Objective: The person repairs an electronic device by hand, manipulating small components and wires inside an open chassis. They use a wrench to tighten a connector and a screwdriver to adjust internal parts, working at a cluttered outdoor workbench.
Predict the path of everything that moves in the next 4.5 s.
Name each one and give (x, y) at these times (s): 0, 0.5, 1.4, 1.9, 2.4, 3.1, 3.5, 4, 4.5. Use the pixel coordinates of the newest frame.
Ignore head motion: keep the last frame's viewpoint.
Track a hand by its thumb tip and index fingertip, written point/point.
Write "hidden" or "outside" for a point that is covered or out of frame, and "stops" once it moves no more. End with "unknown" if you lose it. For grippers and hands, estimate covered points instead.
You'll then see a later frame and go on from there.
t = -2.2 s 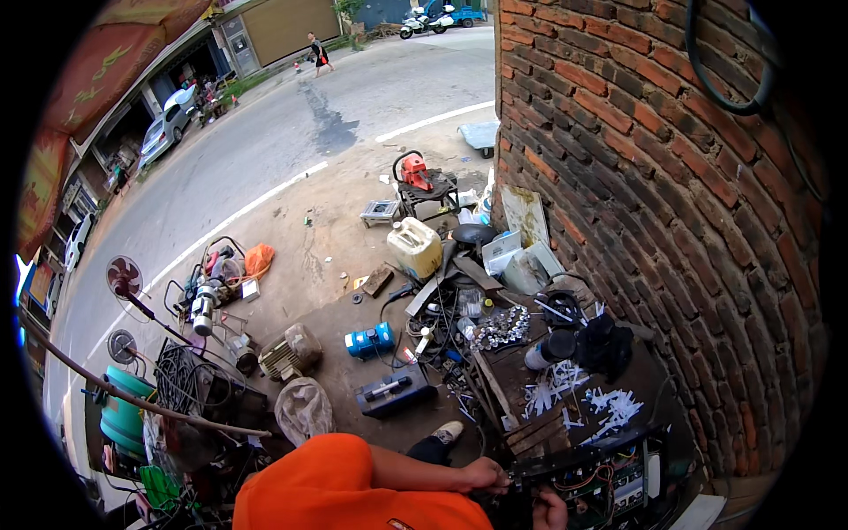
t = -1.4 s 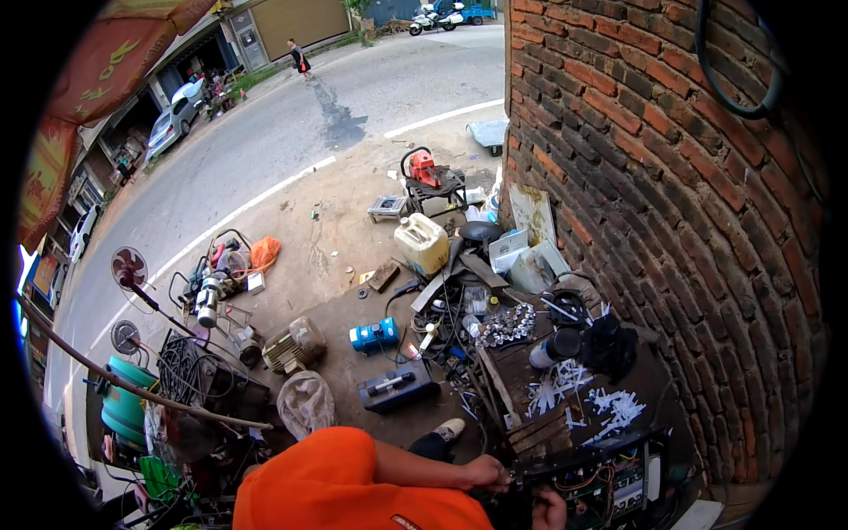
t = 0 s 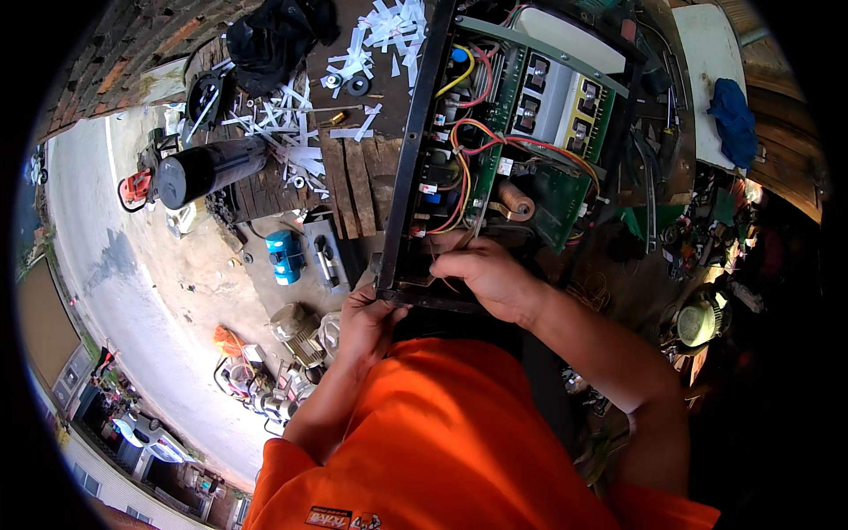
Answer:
small steel wrench: hidden hidden (675, 154) (675, 154) (675, 154) (691, 163) (656, 174) (445, 242) (431, 273)
left hand: (394, 298)/(399, 287) (392, 308)/(388, 296) (388, 293)/(391, 279) (387, 274)/(388, 267) (367, 279)/(370, 269) (387, 282)/(388, 273) (397, 303)/(393, 290) (405, 296)/(401, 280) (403, 291)/(402, 279)
right hand: (434, 266)/(412, 255) (431, 274)/(409, 257) (408, 255)/(402, 251) (570, 268)/(558, 255) (640, 224)/(637, 221) (680, 180)/(674, 179) (734, 230)/(722, 213) (495, 264)/(503, 258) (498, 269)/(489, 262)

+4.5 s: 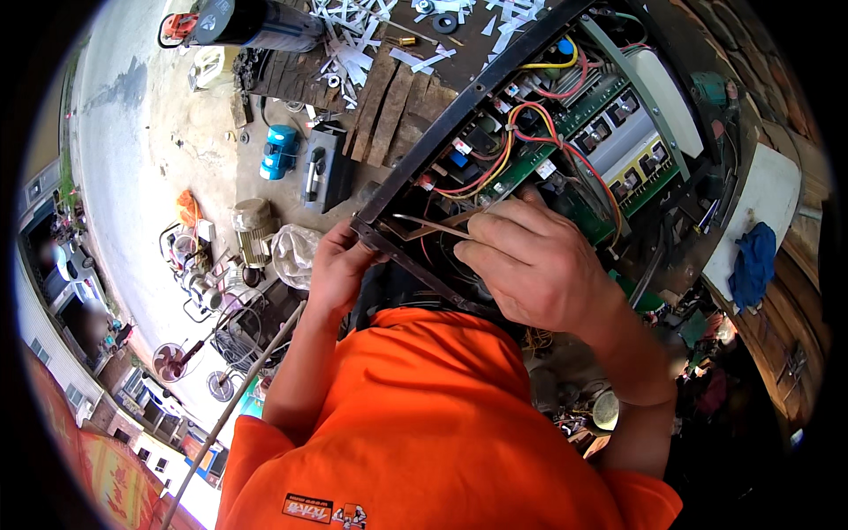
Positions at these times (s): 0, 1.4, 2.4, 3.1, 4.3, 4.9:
small steel wrench: (440, 228) (446, 229) (475, 224) (464, 231) (504, 219) (487, 222)
left hand: (377, 235)/(382, 223) (372, 233)/(374, 241) (371, 231)/(378, 234) (365, 230)/(373, 234) stops
right hand: (488, 263)/(484, 252) (470, 259)/(475, 248) (480, 219)/(482, 210) (466, 247)/(459, 227) (504, 215)/(507, 206) (493, 225)/(491, 214)

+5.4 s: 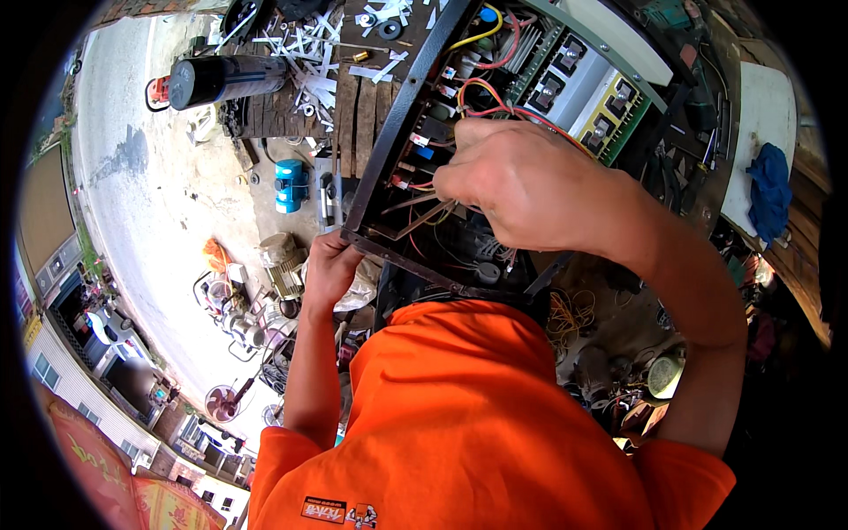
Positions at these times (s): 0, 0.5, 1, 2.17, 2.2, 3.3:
small steel wrench: (417, 200) (413, 213) hidden (431, 212) (431, 213) (420, 210)
right hand: (477, 200)/(466, 199) (466, 224)/(461, 219) (416, 269)/(410, 256) (472, 236)/(465, 213) (471, 237)/(463, 216) (493, 217)/(475, 214)

